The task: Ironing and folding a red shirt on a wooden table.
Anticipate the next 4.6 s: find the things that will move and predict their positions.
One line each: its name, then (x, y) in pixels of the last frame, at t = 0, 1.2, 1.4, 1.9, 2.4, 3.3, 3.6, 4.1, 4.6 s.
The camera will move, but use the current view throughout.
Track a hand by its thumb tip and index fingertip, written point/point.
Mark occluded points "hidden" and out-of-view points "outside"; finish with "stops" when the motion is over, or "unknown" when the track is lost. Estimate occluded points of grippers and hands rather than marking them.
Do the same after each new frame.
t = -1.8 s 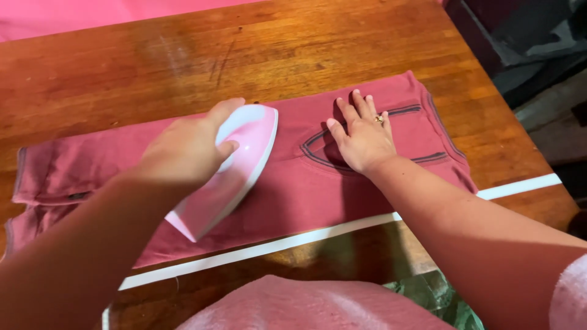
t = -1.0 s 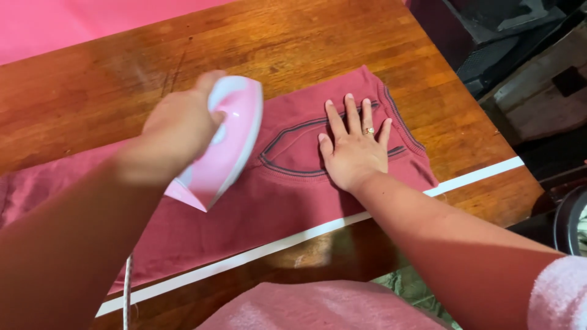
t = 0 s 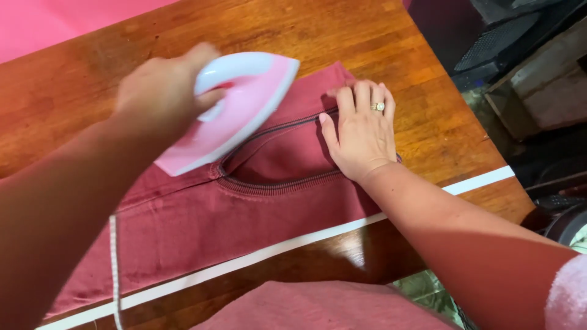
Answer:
pink and white iron: (227, 114) (220, 110) (232, 103) (162, 163) (129, 179) (128, 176) (126, 176) (115, 179) (154, 168)
left hand: (221, 98)/(207, 79) (226, 88)/(214, 65) (240, 86)/(223, 60) (156, 133)/(127, 121) (127, 145)/(80, 145) (112, 141)/(78, 141) (117, 140)/(79, 139) (102, 141)/(83, 114) (142, 131)/(124, 100)
right hand: (321, 118)/(331, 87) (338, 122)/(332, 107) (338, 121)/(327, 99) (334, 123)/(320, 96) (334, 124)/(323, 97) (331, 128)/(323, 101) (335, 128)/(326, 102) (319, 105)/(321, 86) (305, 110)/(311, 74)

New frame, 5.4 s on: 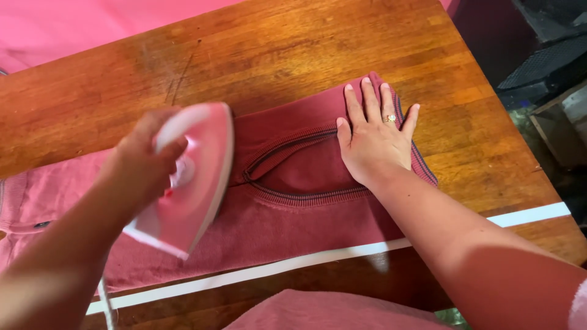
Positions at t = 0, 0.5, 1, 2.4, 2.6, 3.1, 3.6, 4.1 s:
pink and white iron: (183, 179) (212, 165) (284, 127) (136, 219) (111, 207) (82, 210) (102, 211) (122, 211)
left hand: (185, 143)/(179, 118) (216, 128)/(208, 102) (296, 92)/(293, 67) (104, 180)/(93, 159) (76, 166)/(55, 152) (14, 182)/outside unknown
right hand: (343, 121)/(350, 85) (344, 121)/(353, 83) (363, 120)/(384, 84) (225, 179)/(212, 144) stops

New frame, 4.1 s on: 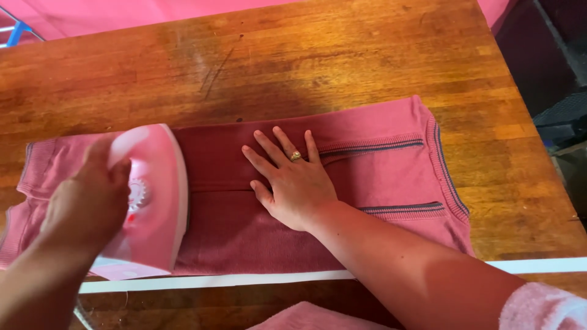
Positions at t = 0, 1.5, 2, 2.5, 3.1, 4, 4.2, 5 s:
pink and white iron: (144, 202) (107, 203) (130, 208) (158, 187) (184, 182) (244, 165) (303, 143) (328, 142)
left hand: (118, 159)/(99, 140) (100, 166)/(79, 143) (95, 202)/(84, 188) (134, 177)/(148, 151) (182, 146)/(165, 117) (259, 148)/(251, 129) (311, 128)/(307, 106) (332, 123)/(334, 96)
right hand: (253, 185)/(246, 148) (254, 185)/(247, 149) (255, 184)/(248, 148) (302, 174)/(296, 150) (398, 156)/(408, 126) (405, 155)/(449, 117) (406, 154)/(441, 120) (403, 156)/(439, 119)

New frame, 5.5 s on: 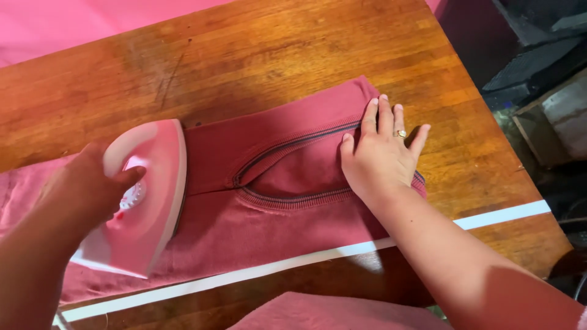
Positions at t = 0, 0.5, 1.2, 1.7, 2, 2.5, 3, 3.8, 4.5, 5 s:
pink and white iron: (139, 198) (153, 171) (124, 189) (50, 224) (59, 227) (37, 230) (62, 203) (142, 196) (185, 194) (179, 182)
left hand: (142, 170)/(120, 156) (128, 137)/(113, 102) (98, 160)/(80, 126) (32, 193)/(15, 161) (30, 204)/(5, 170) (35, 202)/(10, 169) (32, 175)/(6, 146) (125, 167)/(108, 132) (184, 170)/(172, 135) (182, 168)/(185, 138)
right hand: (345, 137)/(375, 97) (229, 200)/(222, 156) (231, 200)/(223, 160) (231, 201)/(223, 160) (230, 199)/(221, 159) (230, 200)/(222, 160) (229, 199)/(222, 160) (233, 200)/(228, 162) (334, 147)/(350, 108) (357, 149)/(372, 111)

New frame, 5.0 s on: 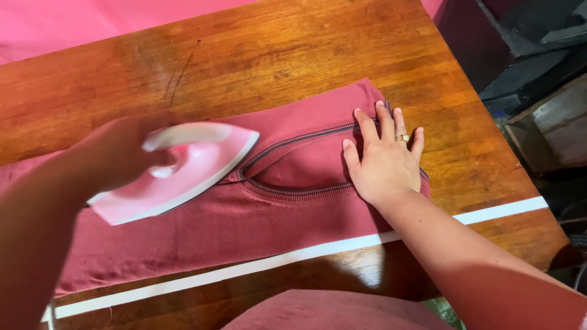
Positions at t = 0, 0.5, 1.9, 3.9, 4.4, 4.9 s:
pink and white iron: (174, 172) (138, 167) (208, 157) hidden hidden (49, 231)
left hand: (179, 159)/(181, 131) (145, 154)/(150, 118) (211, 142)/(214, 119) unknown
right hand: (346, 145)/(361, 110) (347, 144)/(362, 110) (342, 147)/(362, 113) (210, 186)/(201, 149) stops

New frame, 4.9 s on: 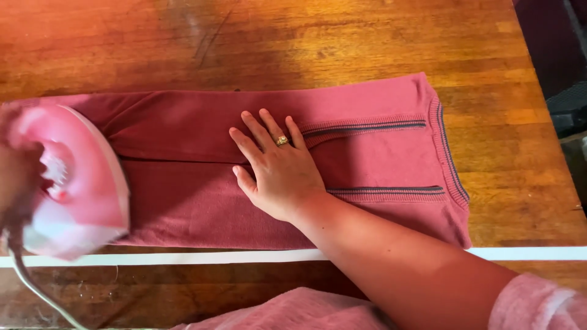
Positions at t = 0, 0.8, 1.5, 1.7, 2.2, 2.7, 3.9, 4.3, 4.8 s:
pink and white iron: (72, 180) (151, 173) (179, 154) (208, 154) (198, 143) (242, 136) (160, 161) (102, 181) (92, 179)
left hand: (27, 158)/(20, 129) (131, 138)/(124, 100) (163, 116)/(161, 74) (203, 116)/(200, 75) (189, 104)/(188, 63) (243, 97)/(248, 52) (142, 125)/(138, 85) (96, 145)/(89, 100) (84, 135)/(88, 95)
right hand: (236, 169)/(236, 128) (241, 170)/(241, 129) (289, 163)/(291, 126) (292, 161)/(293, 127) (298, 167)/(299, 127) (357, 152)/(374, 111) (361, 156)/(374, 114) (357, 151)/(371, 114) (218, 174)/(221, 130)

